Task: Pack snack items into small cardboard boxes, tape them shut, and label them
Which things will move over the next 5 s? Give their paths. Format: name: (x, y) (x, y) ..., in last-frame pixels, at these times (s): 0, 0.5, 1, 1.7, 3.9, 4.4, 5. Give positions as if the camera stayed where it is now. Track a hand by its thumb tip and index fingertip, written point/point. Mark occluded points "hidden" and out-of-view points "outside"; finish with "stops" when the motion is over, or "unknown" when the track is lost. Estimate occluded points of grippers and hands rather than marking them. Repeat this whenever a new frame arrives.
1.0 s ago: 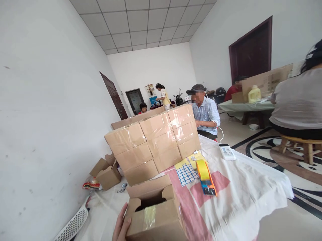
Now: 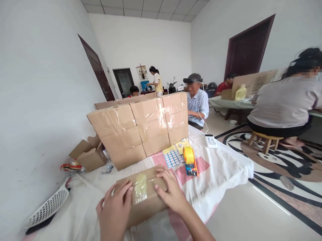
orange and blue dispenser with yellow tape: (190, 161) (189, 160) (188, 163) (190, 165) (191, 164) (190, 165) (191, 169)
left hand: (131, 188)/(133, 184) (153, 197)/(145, 185) (190, 193)/(191, 192) (192, 178)/(192, 189) (192, 175)/(190, 179) (189, 174)/(182, 177) (193, 184)/(186, 192)
right hand: (156, 187)/(155, 180) (190, 150)/(194, 146) (187, 155)/(189, 146) (192, 155)/(192, 147) (195, 154)/(195, 148) (193, 156)/(193, 149) (195, 156)/(192, 154)

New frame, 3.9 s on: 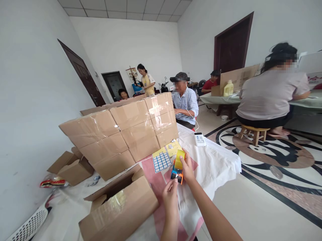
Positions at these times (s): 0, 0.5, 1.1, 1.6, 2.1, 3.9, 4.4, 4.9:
orange and blue dispenser with yellow tape: (179, 166) (178, 167) (179, 172) (178, 173) (178, 172) (178, 175) stops
strip of clear tape: hidden hidden (176, 192) (175, 191) (178, 191) (179, 195) (179, 203) (179, 210)
left hand: (177, 178)/(177, 182) (175, 177)/(169, 180) (177, 188)/(171, 196) (176, 191)/(170, 191) (183, 187)/(176, 190) (184, 194)/(176, 201) unknown
right hand: (181, 156)/(182, 148) (179, 157)/(180, 149) (181, 157)/(178, 155) (179, 158)/(177, 155) (176, 158)/(179, 150) (179, 157)/(176, 163) (179, 157)/(175, 160) (174, 160)/(173, 166)

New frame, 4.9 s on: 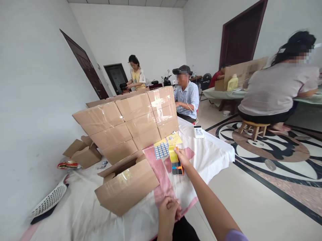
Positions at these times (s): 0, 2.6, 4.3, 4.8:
orange and blue dispenser with yellow tape: (176, 161) (174, 151) stops
left hand: (181, 197)/(176, 205) (119, 208)/(120, 223) unknown
right hand: (173, 148)/(172, 153) (171, 143)/(176, 142) unknown

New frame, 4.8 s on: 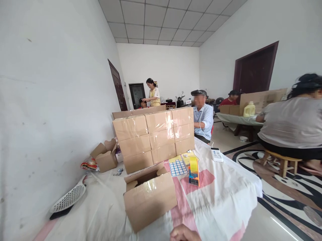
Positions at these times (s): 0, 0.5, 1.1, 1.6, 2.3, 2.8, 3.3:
strip of clear tape: hidden (162, 230) (148, 200) (146, 189) (148, 192) (147, 190) (147, 188)

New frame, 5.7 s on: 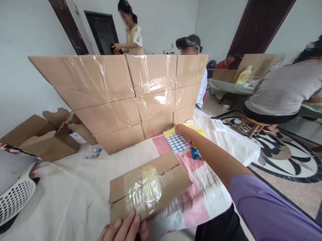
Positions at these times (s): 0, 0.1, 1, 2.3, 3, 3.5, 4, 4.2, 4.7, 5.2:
sheet of blue-bordered labels: (177, 141) (177, 141) (174, 140) (237, 186) (229, 177) (232, 181) (243, 195) (231, 188) (176, 140) (174, 138)
small white label sticker: hidden hidden hidden hidden hidden hidden hidden (264, 212) (210, 207) (168, 202)
left hand: (139, 215)/(137, 218) (140, 215)/(138, 218) (140, 214)/(137, 214) (243, 200)/(252, 190) (239, 197)/(241, 187) (240, 205)/(262, 206) (262, 225)/(291, 232) (254, 219)/(278, 225) (185, 208)/(198, 213) (157, 214)/(168, 216)
right hand: (174, 134)/(175, 132) (173, 136)/(175, 133) (179, 134)/(177, 133) (253, 202)/(269, 212) (262, 197)/(267, 204) (275, 204)/(276, 208) (303, 216)/(317, 220) (275, 191)/(264, 194) (186, 129)/(182, 123) (169, 151)/(162, 153)

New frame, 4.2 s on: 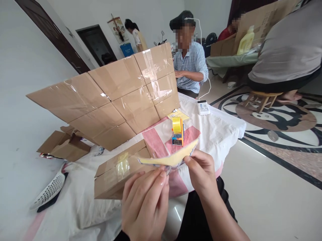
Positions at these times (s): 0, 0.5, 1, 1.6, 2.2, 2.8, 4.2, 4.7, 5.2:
sheet of blue-bordered labels: (170, 159) (159, 130) stops
small white label sticker: (167, 169) (140, 172) (120, 173) (91, 191) (66, 201) (51, 209) (41, 223) (37, 226) hidden
left hand: (161, 175)/(166, 175) (130, 175)/(130, 176) (114, 181)/(117, 180) (94, 194)/(97, 194) (67, 204)/(67, 208) (50, 215)/(39, 217) (33, 231)/(31, 232) (33, 231)/(24, 234) unknown
right hand: (185, 155)/(179, 159) (161, 120)/(159, 114) (131, 140)/(127, 142) (86, 197)/(82, 206) (67, 205)/(55, 212) (30, 224)/(30, 228) (47, 221)/(57, 233) outside (86, 213)/(80, 212)

